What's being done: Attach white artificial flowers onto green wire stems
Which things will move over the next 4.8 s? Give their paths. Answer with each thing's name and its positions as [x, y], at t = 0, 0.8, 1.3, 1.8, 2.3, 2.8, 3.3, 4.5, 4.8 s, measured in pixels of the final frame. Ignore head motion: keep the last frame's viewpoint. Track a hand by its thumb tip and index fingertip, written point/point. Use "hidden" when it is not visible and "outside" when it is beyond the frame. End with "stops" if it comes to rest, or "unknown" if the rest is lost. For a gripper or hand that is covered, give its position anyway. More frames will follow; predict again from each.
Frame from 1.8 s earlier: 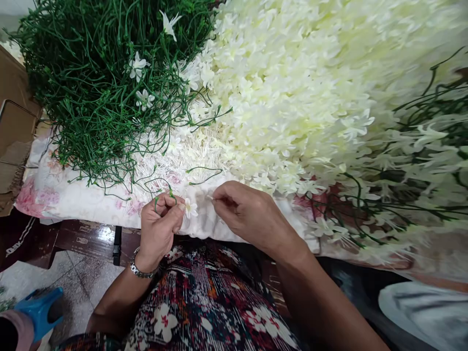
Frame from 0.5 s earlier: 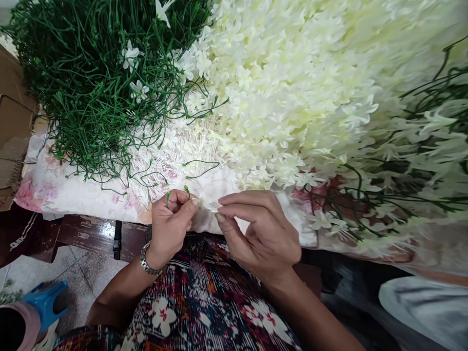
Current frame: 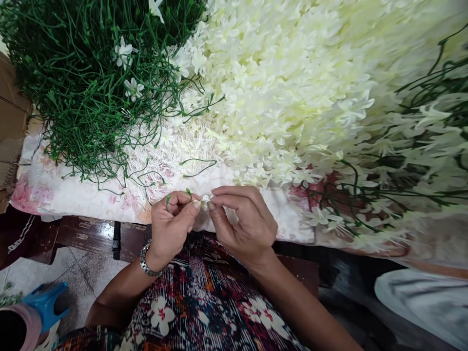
green forked wire stem: [178, 195] [188, 204] [181, 208] [173, 208] [173, 208] [178, 218] [183, 212] [177, 208] [178, 210]
white artificial flower: [205, 201] [207, 212] [200, 211] [204, 214] [215, 213] [207, 216] [207, 211] [203, 211] [207, 213]
left hand: [199, 202]/[195, 205] [206, 210]/[204, 210] [196, 210]/[194, 211] [198, 212]/[198, 211] [196, 210]/[199, 208] [195, 216]/[205, 216] [198, 210]/[206, 212] stops
right hand: [213, 205]/[213, 202] [212, 216]/[212, 214] [198, 235]/[205, 189] [209, 218]/[203, 214] [221, 217]/[216, 216] [216, 218]/[211, 219] [215, 214]/[208, 213] [214, 222]/[210, 208] [219, 225]/[213, 217]

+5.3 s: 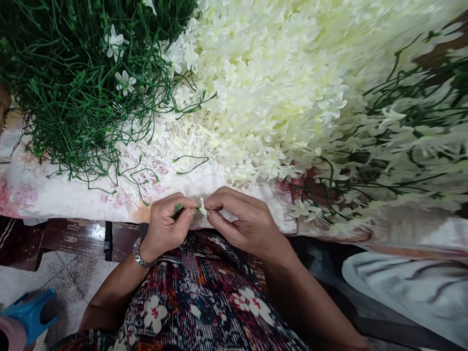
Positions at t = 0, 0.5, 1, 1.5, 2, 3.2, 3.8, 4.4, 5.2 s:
green forked wire stem: [178, 208] [182, 207] [183, 215] [158, 216] [176, 220] [195, 224] [132, 215] [131, 210] [177, 226]
white artificial flower: [203, 207] [200, 205] [206, 210] [173, 235] [196, 240] [215, 240] [149, 238] [144, 232] [196, 258]
white artificial flower: hidden hidden hidden hidden [253, 175] [218, 197] [161, 192] [161, 192] [201, 200]
left hand: [194, 209]/[200, 210] [194, 208]/[200, 211] [184, 208]/[194, 200] [166, 192]/[171, 187] [190, 196]/[198, 192] [205, 201]/[214, 198] [155, 197]/[154, 204] [156, 196]/[151, 207] [201, 208]/[202, 216]
right hand: [212, 212]/[205, 212] [209, 208]/[202, 210] [215, 214]/[208, 214] [245, 190]/[239, 182] [256, 179]/[251, 175] [229, 193]/[226, 196] [203, 187]/[193, 189] [199, 193]/[187, 183] [210, 206]/[208, 203]

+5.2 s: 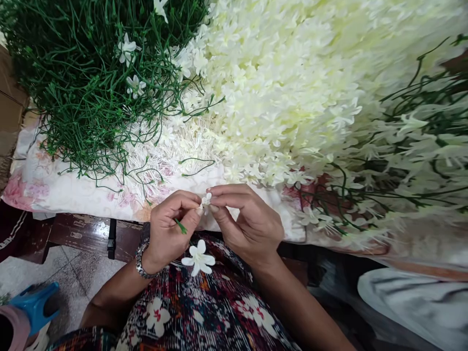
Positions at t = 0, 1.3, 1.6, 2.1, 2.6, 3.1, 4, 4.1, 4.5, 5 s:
green forked wire stem: [181, 226] [182, 222] [185, 223] [202, 215] [211, 207] [206, 206] [198, 210] stops
white artificial flower: [198, 258] [198, 253] [202, 252] [213, 248] [220, 243] [210, 229] [200, 230] [201, 231] [207, 230] [209, 229]
white artificial flower: [205, 202] [202, 204] [206, 207] [216, 218] [218, 206] [212, 203] [204, 208] [204, 209] [203, 207] [202, 204]
left hand: [205, 210]/[205, 218] [201, 204]/[199, 207] [207, 207]/[203, 211] [205, 210]/[213, 216] [209, 209]/[219, 208] [205, 207]/[205, 206] [198, 209]/[199, 208] [198, 209]/[198, 209] [199, 208]/[202, 210] [198, 207]/[201, 212]
right hand: [214, 208]/[212, 205] [197, 228]/[203, 188] [211, 212]/[207, 207] [224, 223]/[221, 221] [228, 211]/[225, 210] [223, 210]/[216, 206] [218, 218]/[207, 213] [218, 218]/[208, 215] [213, 213]/[207, 212] [210, 210]/[205, 210]

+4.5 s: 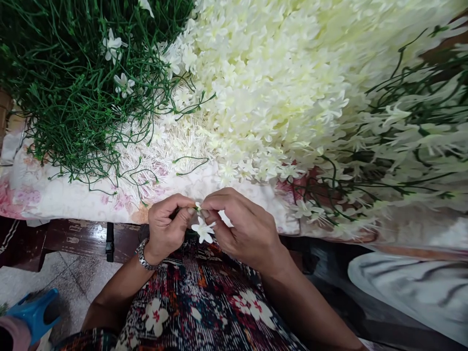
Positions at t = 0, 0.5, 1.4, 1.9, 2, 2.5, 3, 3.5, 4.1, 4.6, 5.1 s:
green forked wire stem: [196, 210] [195, 210] [193, 204] [194, 205] [193, 205] [180, 205] [175, 208] [184, 199] [208, 205] [213, 206] [214, 203]
white artificial flower: [203, 230] [205, 228] [200, 229] [202, 231] [198, 233] [190, 231] [185, 233] [195, 223] [219, 241] [225, 243] [214, 230]
white artificial flower: [198, 207] [196, 204] [199, 205] [200, 204] [203, 205] [197, 208] [194, 204] [199, 199] [234, 208] [227, 211] [230, 207]
left hand: [194, 208]/[198, 210] [193, 207]/[196, 212] [191, 205]/[193, 205] [192, 206]/[197, 208] [190, 205]/[194, 205] [192, 209]/[189, 210] [188, 210]/[188, 212] [195, 201]/[196, 205] [209, 206]/[219, 207] [210, 208]/[210, 211] [212, 204]/[212, 208]
right hand: [208, 213]/[202, 212] [205, 210]/[200, 210] [203, 214]/[198, 201] [209, 209]/[200, 200] [210, 208]/[203, 200] [205, 213]/[197, 205] [206, 218]/[200, 202] [211, 206]/[201, 201] [240, 210]/[240, 211] [237, 214]/[235, 215] [241, 211]/[238, 211]

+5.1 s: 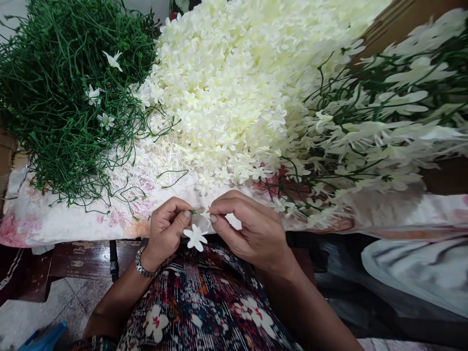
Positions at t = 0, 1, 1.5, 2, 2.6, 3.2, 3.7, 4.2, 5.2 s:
green forked wire stem: [193, 213] [189, 209] [185, 209] [189, 211] [190, 210] [186, 209] [180, 213] [184, 211] [184, 211]
white artificial flower: [195, 237] [192, 235] [190, 236] [194, 238] [199, 238] [187, 239] [170, 236] [179, 241] [194, 241]
white artificial flower: [205, 214] [192, 207] [188, 208] [193, 210] [192, 208] [189, 210] stops
left hand: [191, 213]/[193, 217] [187, 210]/[190, 216] [184, 209]/[187, 215] [187, 211]/[191, 215] [187, 211]/[192, 215] [185, 209]/[188, 214] [183, 211]/[185, 217] [183, 209]/[186, 216] [181, 214]/[186, 213]
right hand: [214, 217]/[209, 218] [198, 210]/[195, 213] [195, 209]/[190, 211] [202, 214]/[193, 213] [201, 211]/[192, 212] [197, 213]/[189, 211] stops

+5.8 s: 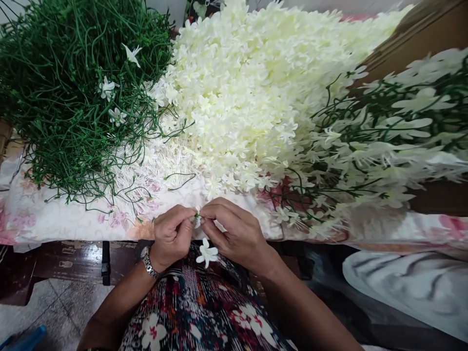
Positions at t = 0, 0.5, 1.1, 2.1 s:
green forked wire stem: [196, 215] [176, 224] [193, 221] [191, 214]
white artificial flower: [207, 253] [162, 229] [179, 233] [203, 250]
left hand: [193, 220]/[201, 220] [192, 225]/[187, 217] [196, 218]/[193, 224] [186, 219]/[194, 217]
right hand: [208, 221]/[200, 222] [220, 225]/[213, 213] [211, 225]/[201, 222] [202, 214]/[197, 216]

